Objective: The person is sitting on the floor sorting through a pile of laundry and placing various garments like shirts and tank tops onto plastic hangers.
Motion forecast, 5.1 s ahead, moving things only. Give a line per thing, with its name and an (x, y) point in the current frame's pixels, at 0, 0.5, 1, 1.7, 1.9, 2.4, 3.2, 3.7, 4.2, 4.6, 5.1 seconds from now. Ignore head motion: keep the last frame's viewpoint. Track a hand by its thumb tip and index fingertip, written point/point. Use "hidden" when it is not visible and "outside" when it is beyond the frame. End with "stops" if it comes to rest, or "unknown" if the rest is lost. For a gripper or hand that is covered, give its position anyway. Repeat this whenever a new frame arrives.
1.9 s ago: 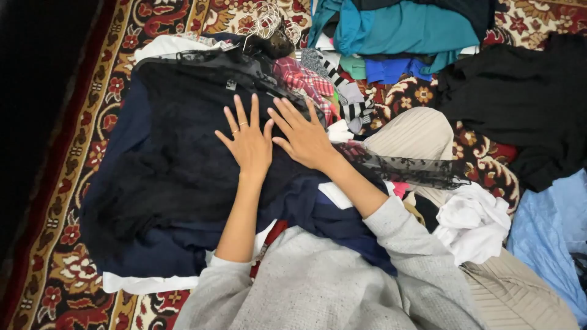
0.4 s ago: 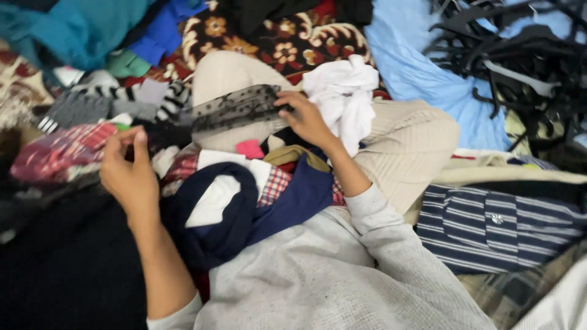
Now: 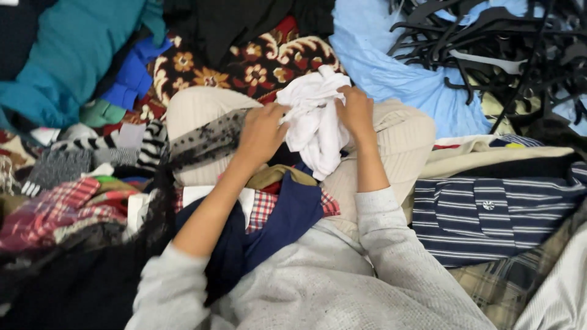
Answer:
white long-sleeve shirt: (315, 119) (320, 133) (317, 135) (321, 135) (317, 134) (305, 117) (316, 71) (310, 58) (294, 116) (306, 12) (308, 2)
left hand: (287, 124)/(288, 108) (326, 112)/(323, 109) (350, 102)/(355, 87) (387, 136)/(378, 122) (415, 136)/(409, 119) (356, 125)/(357, 93) (277, 37)/(274, 4) (211, 8)/outside (231, 114)/(234, 97) outside outside
right hand: (335, 100)/(336, 91) (340, 109)/(331, 97) (335, 110)/(333, 104) (335, 110)/(331, 102) (334, 112)/(330, 103) (337, 118)/(333, 106) (376, 58)/(392, 18) (420, 30)/(409, 19) (364, 124)/(351, 110) outside outside

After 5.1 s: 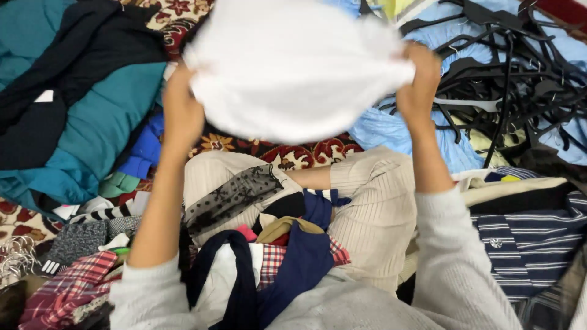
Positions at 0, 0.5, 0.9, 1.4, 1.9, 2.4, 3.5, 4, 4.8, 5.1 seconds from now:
white long-sleeve shirt: (292, 69) (291, 131) (302, 181) (307, 197) (306, 192) (312, 185) (309, 186) (316, 185) (307, 184) (307, 186)
black plastic hanger: hidden hidden hidden hidden hidden (465, 62) (483, 59) (360, 37) (263, 107) (282, 113)
left hand: (203, 83)/(206, 66) (216, 175)/(229, 168) (180, 247)/(192, 239) (262, 163)/(258, 161) (269, 157)/(265, 144) (276, 152)/(272, 143) (275, 150)/(270, 142) (276, 141)/(273, 138) (274, 112)/(262, 103) (285, 128)/(275, 112)
right hand: (395, 60)/(391, 55) (384, 166)/(368, 153) (423, 228)/(406, 208) (339, 159)/(339, 145) (330, 154)/(334, 150) (428, 92)/(440, 97) (436, 95)/(440, 100) (386, 99)/(390, 98) (326, 132)/(320, 123) (324, 125)/(322, 114)

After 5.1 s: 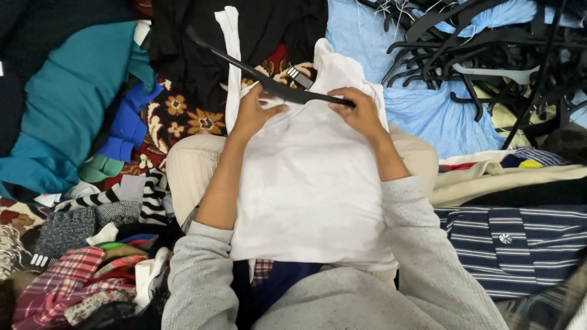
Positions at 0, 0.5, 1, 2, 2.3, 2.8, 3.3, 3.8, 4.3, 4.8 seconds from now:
black plastic hanger: (283, 91) (335, 42) (347, 57) (348, 63) (345, 69) (339, 68) (322, 83) (338, 70) (326, 79) (317, 87)
left hand: (287, 108)/(275, 89) (250, 101)/(245, 87) (245, 84)/(245, 82) (245, 82)/(243, 82) (246, 81)/(245, 81) (258, 86)/(255, 83) (264, 90)/(258, 88) (255, 87)/(248, 80) (278, 100)/(270, 90) (295, 103)/(287, 87)
right hand: (331, 106)/(329, 93) (370, 86)/(368, 84) (381, 74)/(383, 73) (379, 80)/(383, 80) (379, 81)/(383, 82) (371, 82)/(374, 82) (352, 92)/(357, 90) (369, 86)/(372, 86) (357, 90)/(360, 90) (344, 95)/(347, 95)

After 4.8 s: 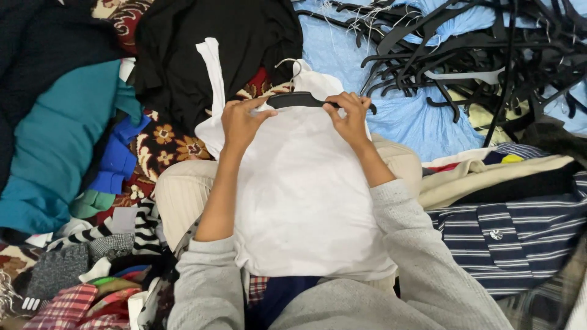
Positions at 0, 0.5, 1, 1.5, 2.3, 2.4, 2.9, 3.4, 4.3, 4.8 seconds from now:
white long-sleeve shirt: (303, 188) (297, 188) (294, 188) (288, 189) (288, 188) (288, 188) (293, 193) (294, 190) (297, 192) (291, 189)
black plastic hanger: (293, 99) (268, 98) (247, 98) (244, 100) (248, 100) (249, 100) (271, 114) (303, 93) (277, 108) (258, 99)
left hand: (275, 116)/(266, 102) (255, 120)/(245, 112) (239, 120)/(230, 110) (230, 119)/(218, 110) (232, 118)/(221, 107) (234, 119)/(222, 109) (256, 128)/(247, 117) (234, 135)/(220, 127) (257, 124)/(252, 119) (240, 113)/(232, 114)
right hand: (320, 104)/(322, 103) (297, 129)/(287, 114) (324, 118)/(315, 110) (324, 108)/(332, 91) (329, 102)/(329, 99) (317, 107)/(317, 103) (294, 117)/(295, 104) (320, 97)/(324, 90) (296, 114)/(299, 97) (321, 95)/(321, 85)

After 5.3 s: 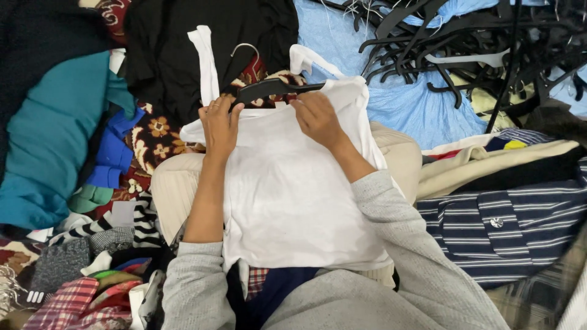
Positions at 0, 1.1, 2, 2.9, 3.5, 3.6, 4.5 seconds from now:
black plastic hanger: (264, 88) (273, 95) (264, 85) (257, 80) (246, 82) (245, 81) (273, 97)
left hand: (245, 103)/(236, 104) (253, 106)/(245, 105) (243, 100)/(236, 102) (237, 98)/(229, 97) (226, 97)/(222, 97) (225, 96)/(222, 97) (250, 108)/(246, 100)
right hand: (296, 103)/(291, 100) (295, 114)/(295, 100) (297, 105)/(299, 84) (290, 110)/(286, 104) (345, 71)/(343, 63) (345, 71)/(342, 65) (296, 99)/(293, 87)

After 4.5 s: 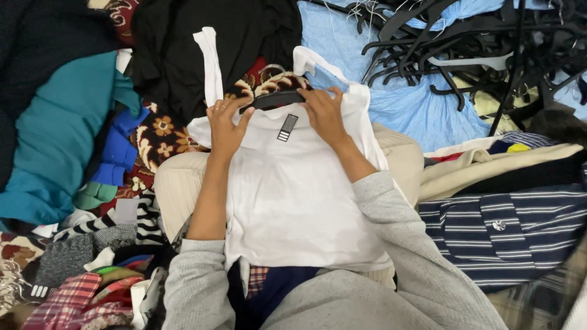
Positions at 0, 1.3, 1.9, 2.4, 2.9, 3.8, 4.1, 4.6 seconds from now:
white long-sleeve shirt: (295, 183) (293, 167) (293, 161) (297, 165) (296, 176) (293, 172) (294, 163) (296, 153)
black plastic hanger: (277, 98) (231, 73) (219, 63) (222, 65) (263, 85) (315, 59) (340, 44) (335, 29)
left hand: (254, 108)/(250, 101) (227, 98)/(218, 92) (216, 88)/(211, 90) (219, 92)/(206, 91) (249, 102)/(237, 95) (204, 97)/(209, 101) (242, 128)/(234, 129) (253, 121)/(245, 119)
right hand: (300, 100)/(298, 88) (356, 83)/(361, 68) (343, 80)/(354, 55) (389, 95)/(422, 64) (327, 84)/(342, 64) (336, 82)/(339, 69) (357, 73)/(362, 62) (350, 61)/(358, 55)

